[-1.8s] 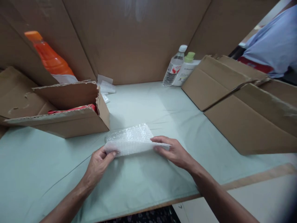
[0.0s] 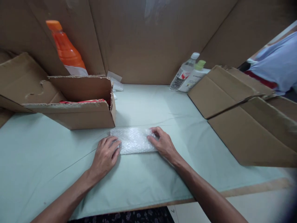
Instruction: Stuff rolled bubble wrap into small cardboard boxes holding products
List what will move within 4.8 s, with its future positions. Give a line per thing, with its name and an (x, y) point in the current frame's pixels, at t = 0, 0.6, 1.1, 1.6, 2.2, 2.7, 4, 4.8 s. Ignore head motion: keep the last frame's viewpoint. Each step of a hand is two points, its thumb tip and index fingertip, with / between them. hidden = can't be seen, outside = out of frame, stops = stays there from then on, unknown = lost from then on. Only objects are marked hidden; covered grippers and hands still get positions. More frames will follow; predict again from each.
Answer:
folded bubble wrap sheet: (134, 140) (141, 120) (126, 135) (127, 136) (128, 135) (127, 141) (126, 144) (124, 146)
left hand: (117, 147)/(121, 142) (114, 147)/(115, 134) (119, 152)/(124, 142) (119, 147)/(122, 144) (121, 153)/(125, 143) (120, 152)/(124, 146) (121, 152)/(123, 145) (118, 147)/(119, 134)
right hand: (148, 137)/(149, 134) (143, 132)/(137, 132) (129, 155)/(124, 148) (139, 147)/(135, 141) (135, 149)/(130, 147) (133, 154)/(131, 141) (132, 150)/(128, 144) (129, 150)/(129, 145)

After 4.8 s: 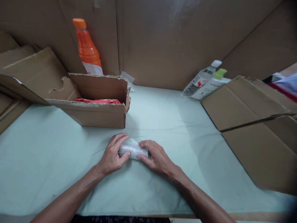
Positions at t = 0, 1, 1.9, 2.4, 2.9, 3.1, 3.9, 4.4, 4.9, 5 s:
folded bubble wrap sheet: (133, 149) (135, 150) (149, 137) (171, 113) (113, 98) (120, 101) (120, 102) (116, 102) (222, 107) (222, 107)
small cardboard box with red packets: (97, 103) (97, 103) (99, 104) (100, 106) (97, 105) (99, 106) (98, 105) (97, 105) (103, 105) (103, 105)
left hand: (127, 150)/(130, 137) (121, 148)/(125, 143) (82, 114)/(87, 110) (81, 121)/(87, 118) (80, 122)/(87, 118) (80, 122)/(86, 119) (80, 122)/(85, 120) (79, 124)/(82, 119) (79, 117)/(60, 104) (83, 117)/(71, 106)
right hand: (138, 155)/(139, 149) (133, 150)/(130, 146) (144, 132)/(143, 133) (131, 88)/(131, 85) (93, 85)/(94, 84) (100, 91)/(101, 90) (109, 100)/(109, 102) (108, 97)/(98, 100) (136, 119)/(136, 109) (129, 124)/(129, 112)

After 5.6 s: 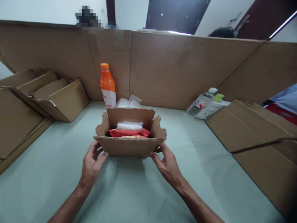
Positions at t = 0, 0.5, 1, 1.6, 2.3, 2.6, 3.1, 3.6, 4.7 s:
small cardboard box with red packets: (130, 135) (149, 143) (165, 141) (182, 138) (207, 135) (217, 134) (220, 133) (217, 130) (219, 127)
left hand: (108, 150)/(104, 140) (125, 150)/(122, 143) (125, 154)/(120, 151) (161, 159)/(155, 145) (182, 160)/(183, 154) (202, 155)/(202, 143) (220, 154)/(211, 137) (214, 152)/(206, 136) (191, 152)/(194, 147)
right hand: (152, 151)/(151, 142) (176, 170)/(175, 155) unknown

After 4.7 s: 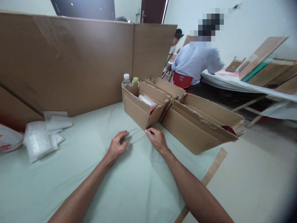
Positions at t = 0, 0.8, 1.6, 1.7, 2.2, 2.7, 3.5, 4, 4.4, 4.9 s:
bubble wrap strip: (38, 141) (38, 141) (38, 141) (38, 141) (38, 141) (32, 144) (52, 193) (48, 198) (36, 208) (46, 200)
left hand: (127, 141)/(129, 134) (115, 181)/(122, 170) (60, 211)/(71, 195) (60, 211)/(71, 195) (62, 208)/(70, 196) (52, 211)/(59, 197) (36, 205)/(38, 186) (29, 206)/(40, 193) (12, 203)/(30, 189) (27, 209)/(38, 183)
right hand: (146, 130)/(145, 133) (145, 129)/(145, 130) (139, 140)/(139, 135) (129, 146)/(129, 141) (41, 152)/(40, 142) (42, 143)/(42, 139) (52, 176)/(60, 179) (52, 172)/(60, 175) (55, 182)/(54, 167) (59, 168)/(65, 175)

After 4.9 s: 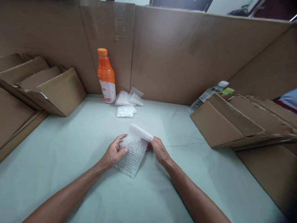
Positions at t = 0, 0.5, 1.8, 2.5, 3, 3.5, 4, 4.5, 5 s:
bubble wrap strip: (134, 151) (133, 152) (136, 150) (136, 150) (136, 150) (136, 150) (137, 153) (140, 152) (138, 151)
small cardboard box with white and purple packs: (58, 92) (58, 92) (58, 92) (66, 97) (80, 133) stops
left hand: (129, 149)/(127, 136) (129, 151)/(129, 141) (83, 102)/(83, 92) (54, 97)/(59, 90) (35, 146)/(44, 144) (87, 190)/(100, 186) (114, 174)/(120, 176) (123, 173)/(128, 164) (126, 181)/(133, 178)
right hand: (147, 136)/(145, 143) (145, 142)/(141, 139) (145, 132)/(145, 125) (145, 132)/(145, 126) stops

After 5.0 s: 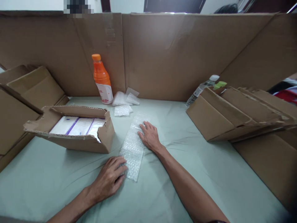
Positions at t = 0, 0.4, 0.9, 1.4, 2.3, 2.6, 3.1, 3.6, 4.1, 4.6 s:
bubble wrap strip: (134, 147) (133, 148) (133, 148) (135, 144) (138, 142) stops
left hand: (122, 173)/(128, 170) (122, 172)/(127, 171) (122, 170)/(126, 171) (123, 164)/(126, 167) (124, 155)/(129, 148) (126, 163)/(132, 156) (127, 159)/(132, 155) (127, 160)/(132, 158) (128, 160)/(133, 156) (129, 157)/(132, 155)
right hand: (139, 132)/(139, 125) (139, 132)/(139, 126) (139, 132)/(139, 126) (140, 137)/(138, 131) (138, 162)/(136, 158) (138, 162)/(134, 160) (138, 163)/(134, 159) (140, 163)/(136, 156) (141, 161)/(138, 159) (141, 163)/(136, 156)

